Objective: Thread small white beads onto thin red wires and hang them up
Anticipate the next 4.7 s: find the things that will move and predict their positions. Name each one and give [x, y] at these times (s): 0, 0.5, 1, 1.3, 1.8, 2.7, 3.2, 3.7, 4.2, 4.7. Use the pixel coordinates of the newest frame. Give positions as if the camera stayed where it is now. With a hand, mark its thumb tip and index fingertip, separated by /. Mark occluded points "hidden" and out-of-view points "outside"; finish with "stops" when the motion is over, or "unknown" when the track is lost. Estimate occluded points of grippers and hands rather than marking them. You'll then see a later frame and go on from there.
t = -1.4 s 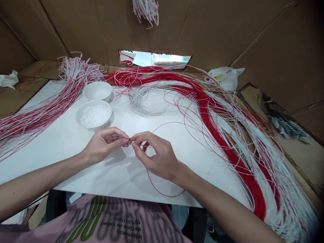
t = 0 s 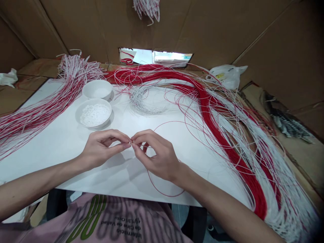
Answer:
thin red wire loop with white beads: [147, 155] [146, 155] [145, 162] [145, 162] [144, 156] [146, 157] [145, 156] [145, 167] stops
left hand: [129, 146]/[128, 143] [128, 147]/[129, 144] [126, 143]/[132, 140] [126, 143]/[132, 140] [123, 136]/[126, 133] [127, 141]/[130, 139] [128, 140]/[132, 143] [129, 139]/[128, 137] [128, 141]/[129, 141] [129, 142]/[130, 141]
right hand: [137, 145]/[134, 149] [136, 147]/[133, 149] [136, 143]/[132, 145] [134, 143]/[132, 144] [145, 138]/[142, 139] [142, 135]/[140, 138] [141, 135]/[139, 138] [139, 142]/[133, 142] [137, 144]/[131, 145] [137, 144]/[131, 145]

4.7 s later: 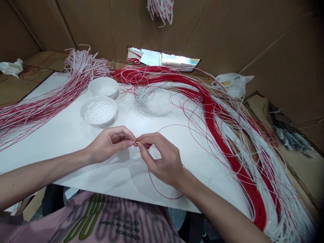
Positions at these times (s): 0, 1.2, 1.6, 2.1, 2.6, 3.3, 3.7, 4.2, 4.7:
thin red wire loop with white beads: [149, 169] [148, 163] [145, 155] [149, 159] [147, 161] [149, 168] stops
left hand: [134, 143]/[135, 141] [133, 140]/[136, 141] [130, 133]/[131, 133] [130, 139]/[132, 135] [132, 140]/[134, 141] [134, 140]/[134, 140] [133, 142]/[133, 141] [135, 142]/[135, 141] [133, 145]/[136, 142]
right hand: [143, 145]/[137, 146] [139, 142]/[136, 141] [155, 141]/[146, 136] [147, 135]/[146, 138] [144, 136]/[145, 138] [142, 144]/[138, 145] [143, 145]/[139, 147] stops

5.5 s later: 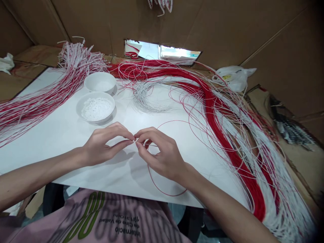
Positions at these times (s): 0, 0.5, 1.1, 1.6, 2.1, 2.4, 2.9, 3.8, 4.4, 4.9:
thin red wire loop with white beads: [148, 166] [148, 163] [148, 161] [148, 160] [145, 154] [144, 152] [148, 155] [150, 163] [150, 165] [150, 166]
left hand: [130, 144]/[136, 140] [130, 142]/[136, 140] [130, 138]/[136, 130] [130, 139]/[134, 132] [127, 134]/[125, 128] [129, 134]/[128, 129] [134, 138]/[135, 133] [133, 134]/[134, 133] [133, 137]/[134, 135] [133, 138]/[135, 135]
right hand: [141, 144]/[138, 147] [139, 142]/[135, 145] [140, 139]/[136, 142] [138, 140]/[136, 140] [152, 136]/[151, 137] [149, 139]/[144, 132] [146, 132]/[145, 136] [143, 138]/[140, 140] stops

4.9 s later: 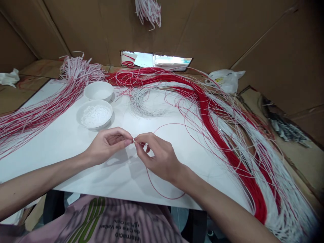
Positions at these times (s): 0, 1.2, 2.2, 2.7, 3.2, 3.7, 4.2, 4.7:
thin red wire loop with white beads: [147, 168] [146, 169] [145, 165] [140, 158] [141, 159] [139, 160] [140, 138] [144, 135]
left hand: [130, 142]/[132, 139] [131, 142]/[133, 142] [128, 140]/[130, 140] [121, 130]/[122, 130] [129, 139]/[135, 136] [129, 136]/[132, 133] [124, 127]/[124, 127] [130, 139]/[131, 136]
right hand: [140, 144]/[136, 145] [139, 146]/[136, 148] [139, 142]/[136, 144] [141, 141]/[138, 138] [136, 141]/[135, 140] [136, 145]/[127, 138] [155, 148]/[156, 146] [156, 134]/[155, 138]

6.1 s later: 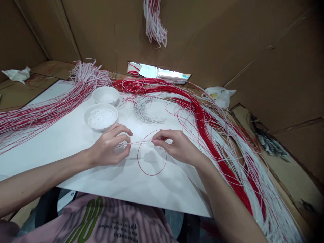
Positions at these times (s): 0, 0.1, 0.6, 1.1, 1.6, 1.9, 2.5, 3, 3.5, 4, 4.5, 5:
thin red wire loop with white beads: [143, 142] [143, 142] [142, 143] [142, 144] [142, 146] [141, 146] [141, 147] [140, 149] [143, 143] [145, 138] [135, 153] [136, 130]
left hand: [130, 145]/[131, 145] [131, 145]/[132, 144] [135, 144]/[138, 144] [137, 147]/[140, 144] [137, 148]/[140, 145] [134, 148]/[135, 147] [137, 149]/[140, 145] [137, 151]/[141, 146] [134, 146]/[137, 146] [136, 148]/[138, 149] [138, 132]/[138, 146] [142, 117]/[138, 137]
right hand: [153, 141]/[152, 145] [153, 142]/[152, 145] [151, 144]/[151, 147] [150, 145]/[149, 148] [147, 147]/[146, 149] [147, 147]/[146, 149] [143, 149]/[144, 149] [142, 150]/[146, 151] [152, 141]/[157, 145] [155, 135]/[159, 139] [141, 144]/[139, 136] [135, 119]/[141, 117]

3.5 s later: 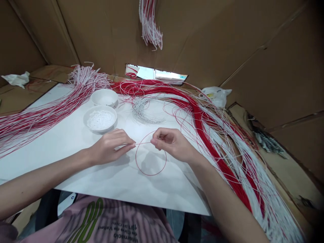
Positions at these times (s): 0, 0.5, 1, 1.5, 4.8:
thin red wire loop with white beads: [141, 143] [143, 139] [133, 154] [133, 130] hidden
left hand: [132, 147]/[135, 147] [134, 149]/[136, 150] [135, 132]/[136, 147] [139, 118]/[135, 138] unknown
right hand: [150, 141]/[155, 145] [153, 135]/[156, 139] [139, 144]/[137, 137] [132, 120]/[138, 119] unknown

